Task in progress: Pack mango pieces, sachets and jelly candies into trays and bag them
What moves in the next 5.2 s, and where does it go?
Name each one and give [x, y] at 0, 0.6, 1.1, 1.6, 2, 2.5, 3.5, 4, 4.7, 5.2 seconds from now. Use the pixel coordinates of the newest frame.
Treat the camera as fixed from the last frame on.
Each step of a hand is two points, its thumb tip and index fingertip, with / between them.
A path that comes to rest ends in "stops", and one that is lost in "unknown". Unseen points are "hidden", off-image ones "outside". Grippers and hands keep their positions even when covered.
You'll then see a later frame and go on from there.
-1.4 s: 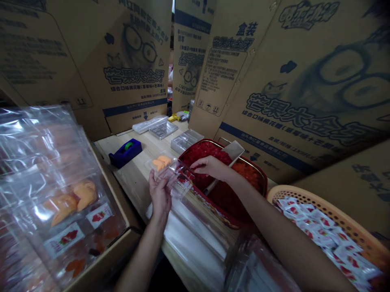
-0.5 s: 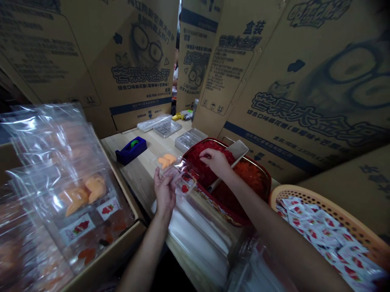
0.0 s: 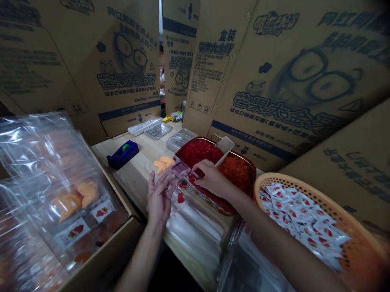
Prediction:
clear compartment tray of sweets: [175, 178] [222, 231] outside outside outside [263, 290] outside [236, 291] [212, 283] [206, 272]
white strawberry-print sachet: hidden hidden hidden [343, 238] [273, 277] [245, 267] [235, 291] [222, 271] [200, 266] [194, 258]
white strawberry-print sachet: hidden hidden hidden hidden hidden hidden outside [255, 284] [231, 272] [223, 262]
red jelly candies: [195, 176] [251, 247] outside outside outside outside outside outside outside outside
left hand: [168, 181]/[155, 171] [208, 228]/[197, 203] [251, 270]/[241, 238] [259, 271]/[245, 234] [260, 269]/[251, 238] [246, 264]/[233, 230] [237, 287]/[228, 249] [223, 272]/[216, 237] [200, 264]/[195, 230] [192, 256]/[190, 227]
right hand: [197, 181]/[194, 174] [270, 279]/[266, 249] [324, 257]/[319, 247] [328, 239]/[327, 240] [276, 261]/[279, 265] [301, 231]/[312, 239] outside/[326, 285] [326, 291]/[331, 289] [252, 236]/[247, 223] [244, 228]/[245, 220]

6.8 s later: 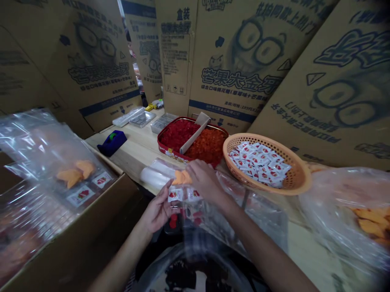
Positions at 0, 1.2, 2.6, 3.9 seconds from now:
clear compartment tray of sweets: [184, 199] [226, 193] [264, 156] [238, 159]
white strawberry-print sachet: [175, 194] [216, 181] [253, 140] [219, 151]
white strawberry-print sachet: [194, 194] [239, 190] [267, 165] [239, 168]
clear plastic tray lid: [194, 207] [227, 191] [269, 154] [262, 159]
clear plastic bag: [157, 176] hidden [179, 187] [178, 212]
right hand: [190, 167]/[190, 173] [234, 176]/[231, 173] [271, 152]/[267, 145] [245, 154]/[244, 149]

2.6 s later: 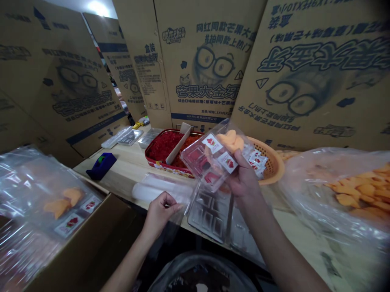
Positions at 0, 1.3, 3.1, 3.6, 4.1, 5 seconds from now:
clear compartment tray of sweets: [214, 156] [197, 162] [106, 193] [96, 200] [84, 210] [84, 210]
white strawberry-print sachet: [212, 144] [190, 157] [108, 202] hidden hidden [72, 225]
white strawberry-print sachet: [228, 162] [209, 169] [138, 183] [119, 191] [96, 200] [96, 200]
clear plastic tray lid: [214, 154] [198, 161] [75, 209] hidden hidden hidden
clear plastic bag: [166, 197] [165, 221] [99, 180] [85, 189] [68, 200] [68, 200]
left hand: [182, 204]/[174, 206] [165, 196]/[164, 199] outside unknown
right hand: [234, 150]/[230, 145] [212, 156]/[212, 151] unknown

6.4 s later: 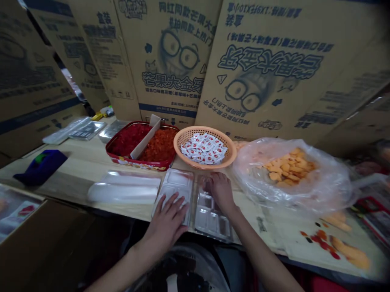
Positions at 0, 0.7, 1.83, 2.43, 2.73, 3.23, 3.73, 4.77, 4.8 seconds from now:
clear compartment tray of sweets: [213, 211] [219, 207] [222, 204] [222, 203] [218, 200] [220, 204] [219, 204] [179, 199] [177, 198]
orange mango piece: hidden hidden [286, 165] [231, 185] [227, 186] [228, 186] [222, 183] [176, 176] [174, 176]
orange mango piece: hidden hidden hidden hidden hidden [273, 175] [266, 167] [187, 176] [185, 176]
left hand: [187, 228]/[189, 206] [213, 219]/[205, 190] [235, 203]/[224, 188] [235, 201]/[222, 187] [228, 201]/[217, 187] [229, 202]/[219, 188] [225, 205]/[215, 187] [174, 194]/[170, 179] [172, 194]/[168, 180]
right hand: [209, 179]/[208, 178] [218, 179]/[215, 176] [281, 164]/[283, 166] [269, 164]/[265, 167] unknown

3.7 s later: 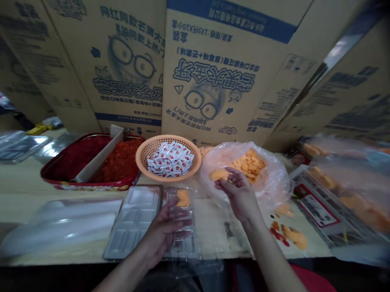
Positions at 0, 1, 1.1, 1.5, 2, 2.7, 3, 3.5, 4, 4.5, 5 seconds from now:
clear compartment tray of sweets: [179, 223] [130, 228] [129, 228] [96, 231] [88, 223] [77, 224] [75, 223] [72, 221] [46, 229] [40, 227] [37, 222]
orange mango piece: [183, 197] [129, 199] [127, 199] [97, 197] [87, 196] [72, 195] [69, 196] [62, 198] [25, 211] [21, 212] [20, 209]
orange mango piece: [219, 174] [144, 195] [142, 196] [113, 192] [103, 191] [84, 189] [81, 189] [77, 189] [48, 198] [43, 200] [40, 197]
white strawberry-print sachet: hidden hidden hidden hidden hidden [81, 207] [75, 211] [64, 218] [25, 236] [19, 236] [20, 230]
white strawberry-print sachet: hidden hidden hidden hidden hidden [99, 209] [91, 209] [74, 212] [59, 214] [54, 214] [51, 209]
left hand: [183, 223]/[177, 202] [122, 225]/[123, 204] [120, 225]/[121, 204] [85, 224]/[92, 205] [77, 221]/[83, 203] [64, 234]/[70, 202] [61, 234]/[66, 203] [58, 236]/[62, 204] [7, 252]/[18, 225] [4, 245]/[13, 225] [9, 239]/[15, 220]
right hand: [222, 179]/[226, 171] [147, 194]/[147, 188] [146, 191]/[145, 186] [146, 161]/[145, 155] unknown

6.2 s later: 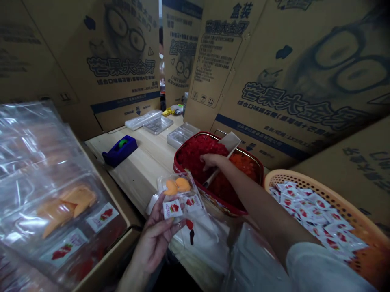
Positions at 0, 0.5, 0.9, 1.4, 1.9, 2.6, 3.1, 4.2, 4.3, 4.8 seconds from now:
clear compartment tray of sweets: [184, 211] [182, 206] [182, 208] [185, 213] [189, 220] [194, 241] [197, 246] outside outside outside
orange mango piece: [171, 187] [168, 184] [169, 187] [171, 191] [174, 196] [183, 209] [185, 215] [211, 241] [212, 241] [269, 235]
orange mango piece: [182, 184] [179, 180] [180, 184] [184, 188] [186, 192] [198, 207] [200, 212] [224, 243] [227, 246] [294, 250]
white strawberry-print sachet: [172, 208] [171, 203] [173, 204] [176, 210] [177, 216] [181, 235] [183, 243] [208, 279] [208, 282] [263, 271]
white strawberry-print sachet: [191, 203] [189, 196] [191, 198] [194, 202] [196, 209] [205, 230] [207, 236] [238, 289] outside outside
red and dark jelly candies: [190, 230] [190, 222] [193, 227] [197, 233] [197, 238] [202, 266] [204, 273] outside outside outside
red jelly candies: hidden [210, 153] [185, 237] [183, 245] [183, 254] [185, 284] outside outside outside outside
red jelly candies: hidden hidden hidden [195, 230] [208, 230] [215, 257] [218, 264] outside outside outside
left hand: [171, 217]/[164, 193] [172, 212]/[163, 189] [175, 216]/[165, 190] [177, 223]/[167, 194] [178, 230]/[167, 199] [182, 253]/[175, 214] [185, 261]/[176, 219] outside/[201, 238] outside/[202, 237] [217, 223]/[218, 222]
right hand: [206, 171]/[201, 164] [211, 158]/[208, 157] [187, 237]/[181, 239] [201, 232]/[197, 235] [224, 240]/[215, 238] [261, 243]/[258, 229] [263, 244]/[263, 230] [208, 208]/[213, 203] [219, 213]/[224, 203] [296, 271]/[281, 261]

